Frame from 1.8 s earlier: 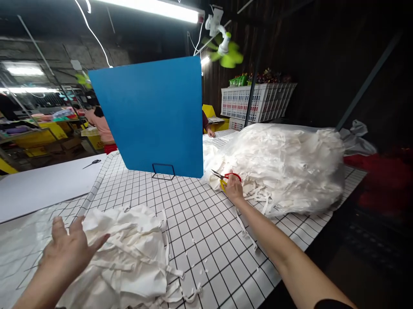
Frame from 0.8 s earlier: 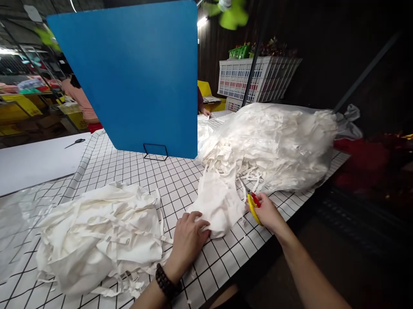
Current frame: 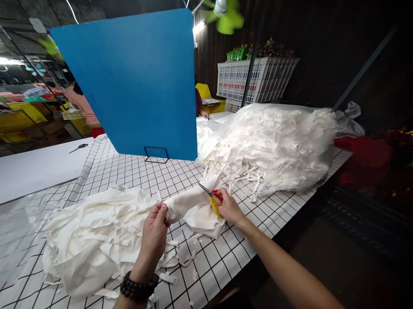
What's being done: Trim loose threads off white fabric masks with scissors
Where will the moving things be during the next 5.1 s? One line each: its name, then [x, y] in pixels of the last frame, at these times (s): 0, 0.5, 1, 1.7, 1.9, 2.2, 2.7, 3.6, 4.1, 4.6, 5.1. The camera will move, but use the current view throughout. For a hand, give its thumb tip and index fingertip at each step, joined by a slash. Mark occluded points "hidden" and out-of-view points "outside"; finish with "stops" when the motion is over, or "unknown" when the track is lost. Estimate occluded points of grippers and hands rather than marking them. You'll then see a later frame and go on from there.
scissors with red and yellow handles: [213, 198] [204, 212] [216, 219] [237, 230] [236, 238] [227, 232] [202, 228] [210, 240] [212, 240] [212, 241] [216, 229]
white fabric mask with straps: [196, 211] [165, 218] [140, 203] [188, 224] [187, 228] [186, 230] [178, 223] stops
left hand: [168, 204]/[168, 204] [140, 200]/[140, 198] unknown
right hand: [211, 205]/[216, 196] [194, 223]/[201, 210] [201, 227]/[209, 220] [228, 231]/[236, 238] [227, 241]/[234, 250] [217, 235]/[223, 227] [190, 236]/[202, 225] [207, 252]/[214, 234] [208, 252]/[217, 238] [210, 247]/[219, 239] [203, 246]/[212, 233]

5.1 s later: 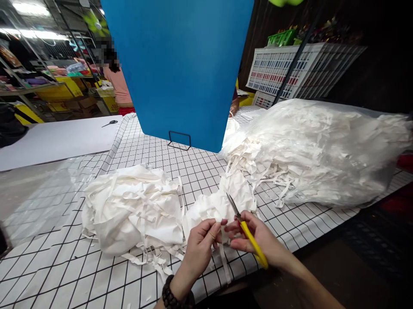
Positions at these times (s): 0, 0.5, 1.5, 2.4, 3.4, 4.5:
scissors with red and yellow handles: [244, 226] [276, 187] [283, 189] [214, 227] [215, 225] [222, 244]
white fabric mask with straps: [205, 213] [218, 217] [211, 212] [197, 211] stops
left hand: [220, 224]/[226, 227] [210, 240]/[210, 232] [184, 179]/[189, 169] [189, 224]/[197, 230] [197, 234]/[204, 241] [201, 236]/[206, 249]
right hand: [229, 240]/[238, 229] [257, 191]/[264, 189] [262, 191]/[275, 189] [214, 230]/[215, 224] [205, 233]/[215, 223] [217, 252]/[229, 241]

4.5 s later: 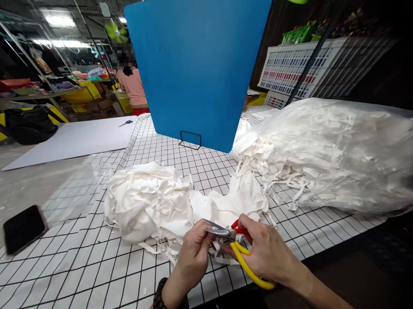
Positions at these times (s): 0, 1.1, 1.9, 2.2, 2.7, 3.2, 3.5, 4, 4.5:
scissors with red and yellow handles: [235, 240] [275, 214] [256, 249] [263, 204] [245, 222] [291, 205] [301, 152] [241, 202] [263, 241]
white fabric mask with straps: [208, 209] [187, 188] [156, 190] [156, 190] [156, 190] [156, 190] hidden hidden hidden
white fabric mask with straps: [247, 195] [247, 195] [240, 231] [242, 250] [236, 255] [254, 247] [268, 213] [229, 218] [234, 214]
left hand: [214, 230]/[219, 243] [139, 166]/[148, 167] [237, 221]/[231, 211] [231, 232]/[227, 235] [223, 207]/[226, 204] [223, 213]/[226, 214] [241, 264]/[226, 259] [235, 264]/[233, 269] [246, 255]/[248, 266]
right hand: [230, 247]/[241, 237] [261, 215]/[273, 214] [250, 260]/[254, 239] [255, 207]/[262, 204] [238, 235]/[247, 223] [285, 211]/[291, 206] [278, 157]/[294, 149] [235, 211]/[240, 203] [244, 246]/[251, 237]

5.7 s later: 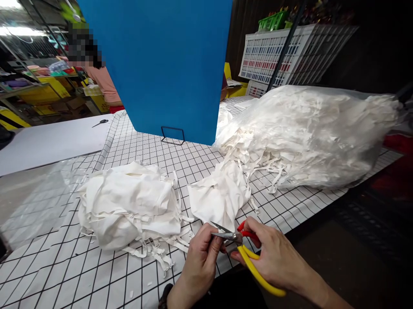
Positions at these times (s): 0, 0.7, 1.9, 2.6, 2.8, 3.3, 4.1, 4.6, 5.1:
scissors with red and yellow handles: [242, 244] [243, 246] [304, 111] [272, 149] [254, 180] [249, 202] [235, 218] [230, 231] [230, 235]
white fabric mask with straps: [212, 204] [211, 203] [225, 161] [218, 192] [219, 199] [209, 198] [203, 208] stops
left hand: [221, 235]/[226, 247] [219, 235]/[225, 247] [206, 178]/[205, 177] [196, 174]/[192, 175] [207, 191]/[204, 196] [225, 208]/[223, 216] [205, 222]/[210, 226] [210, 227]/[213, 233] [211, 228]/[215, 236]
right hand: [236, 254]/[246, 239] [235, 252]/[253, 244] [263, 128]/[281, 129] [258, 158]/[268, 154] [248, 186]/[256, 182] [235, 205]/[246, 201] [223, 227]/[233, 218] [222, 247]/[230, 228] [222, 249]/[232, 233]

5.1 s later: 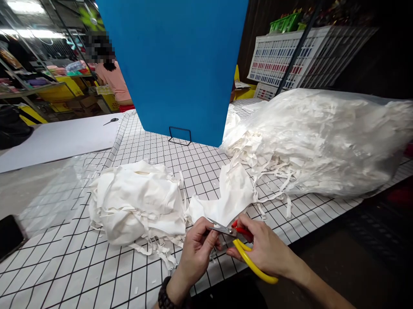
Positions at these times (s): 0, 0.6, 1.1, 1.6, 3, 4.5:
scissors with red and yellow handles: [237, 239] [239, 241] [253, 224] [271, 197] [251, 192] [247, 221]
white fabric mask with straps: [212, 210] [211, 211] [211, 211] [107, 192] [136, 192] [136, 192]
left hand: [218, 231]/[221, 239] [218, 232]/[222, 241] [216, 226]/[221, 233] [105, 133]/[118, 139] unknown
right hand: [229, 253]/[239, 237] [236, 247]/[245, 239] [241, 233]/[251, 228] [259, 194]/[271, 196] [239, 195]/[245, 194] [239, 220]/[247, 213]

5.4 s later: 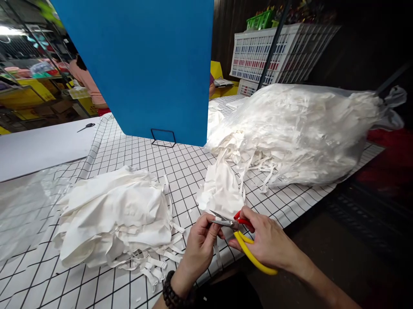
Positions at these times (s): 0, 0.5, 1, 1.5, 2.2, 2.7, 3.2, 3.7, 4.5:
scissors with red and yellow handles: [239, 230] [238, 230] [238, 232] [246, 203] [235, 203] [227, 203] [253, 241] [230, 236] [232, 226]
white fabric mask with straps: [219, 192] [220, 192] [220, 192] [212, 203] [194, 220] [189, 219] [190, 223] [186, 225] [182, 220]
left hand: [219, 223]/[222, 227] [218, 225]/[220, 228] [217, 224]/[220, 231] [188, 217]/[194, 216] [171, 202]/[169, 205] [233, 241]/[235, 240] [225, 233]/[227, 227] [211, 243]/[217, 245] [198, 227]/[209, 229]
right hand: [235, 239]/[242, 226] [235, 240]/[243, 229] [235, 237]/[247, 232] [239, 213]/[245, 202] unknown

